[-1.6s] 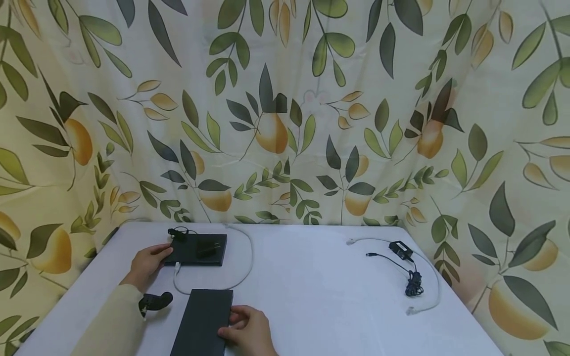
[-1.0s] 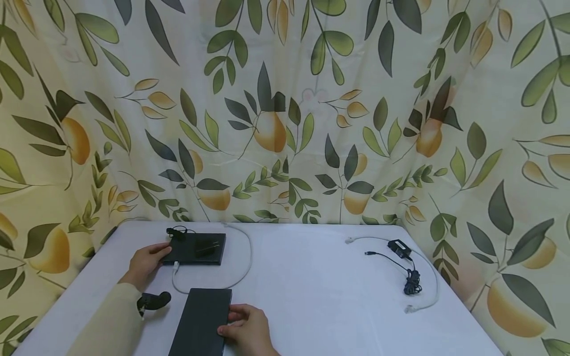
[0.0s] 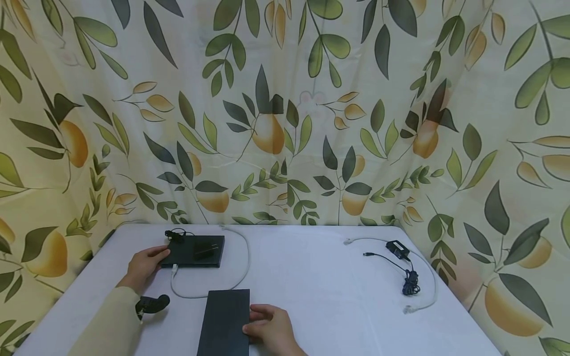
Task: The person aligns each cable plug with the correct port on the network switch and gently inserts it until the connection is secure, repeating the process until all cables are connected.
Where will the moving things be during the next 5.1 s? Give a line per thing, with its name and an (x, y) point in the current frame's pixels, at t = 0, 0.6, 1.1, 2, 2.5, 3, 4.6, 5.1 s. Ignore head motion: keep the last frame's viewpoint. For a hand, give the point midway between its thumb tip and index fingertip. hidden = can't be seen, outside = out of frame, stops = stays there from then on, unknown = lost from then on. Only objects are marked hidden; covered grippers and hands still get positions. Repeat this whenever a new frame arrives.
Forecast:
black network switch: (224, 323) (260, 319) (281, 311) (282, 310) (282, 296) (284, 279) (281, 260) (281, 260)
right hand: (256, 317) (289, 309) (308, 300) (308, 298) (307, 286) (308, 270) (305, 254) (305, 255)

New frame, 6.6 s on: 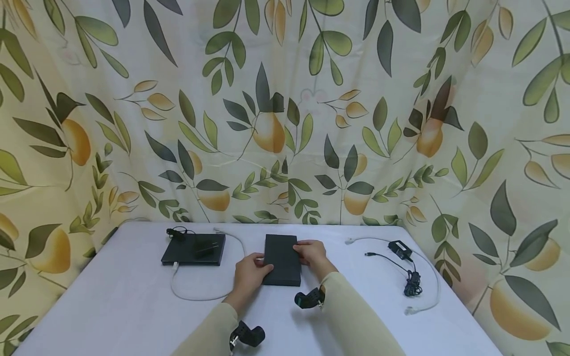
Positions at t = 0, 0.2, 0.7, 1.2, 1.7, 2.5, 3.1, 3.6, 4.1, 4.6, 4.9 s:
left hand: (279, 260) (278, 262) (279, 259) (282, 258) (282, 259) (278, 268) (276, 262) (275, 254) (276, 248) (276, 254) (276, 253)
right hand: (306, 245) (306, 245) (311, 250) (321, 247) (314, 244) (314, 244) (321, 249) (326, 257) stops

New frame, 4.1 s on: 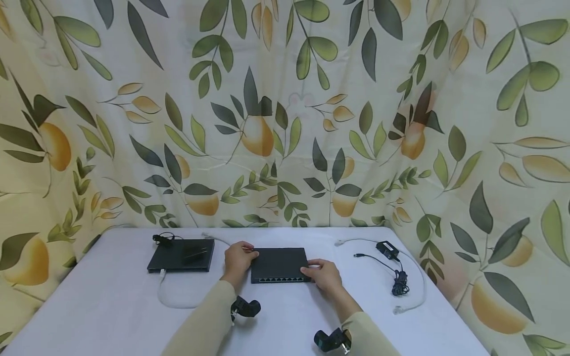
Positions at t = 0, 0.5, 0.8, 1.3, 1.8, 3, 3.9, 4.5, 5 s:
right hand: (315, 265) (316, 265) (315, 263) (313, 257) (312, 256) (375, 252) (375, 257) (375, 256) (370, 260)

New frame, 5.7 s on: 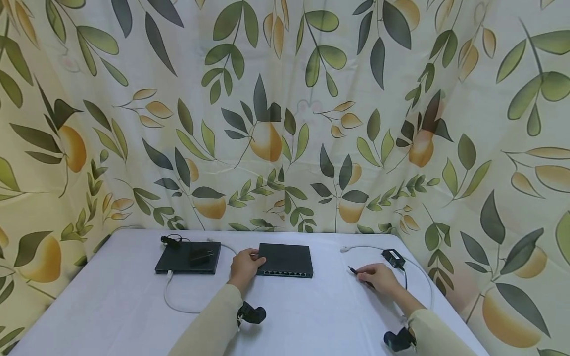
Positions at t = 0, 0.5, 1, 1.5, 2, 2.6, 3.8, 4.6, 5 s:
black power adapter with cord: (394, 258) (393, 259) (393, 260) (392, 262) (389, 266) (386, 270) (382, 273) stops
right hand: (368, 274) (364, 279) (358, 281) (349, 283) (341, 286) (330, 288) (319, 287) stops

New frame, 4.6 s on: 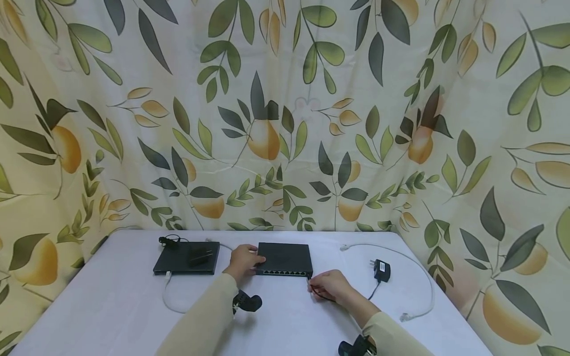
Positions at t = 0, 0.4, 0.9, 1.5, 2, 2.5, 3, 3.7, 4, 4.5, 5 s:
right hand: (319, 284) (319, 284) (318, 283) (320, 276) (320, 277) (320, 279) (320, 279) (321, 279) (321, 278) (351, 256) (403, 261)

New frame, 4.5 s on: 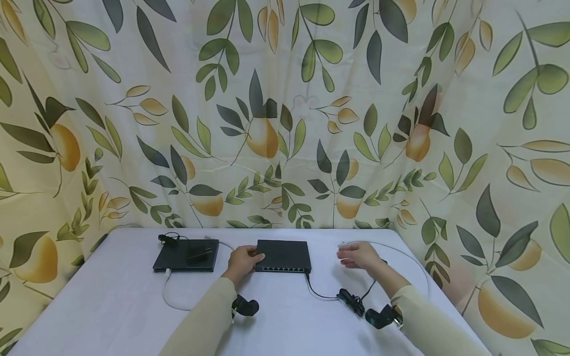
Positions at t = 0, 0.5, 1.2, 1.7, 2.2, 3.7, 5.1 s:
black power adapter with cord: (381, 266) (381, 266) (378, 268) (378, 266) (365, 261) (324, 261) (323, 261)
right hand: (349, 253) (401, 258) (395, 266) (392, 263) (380, 259) (340, 258) (361, 241)

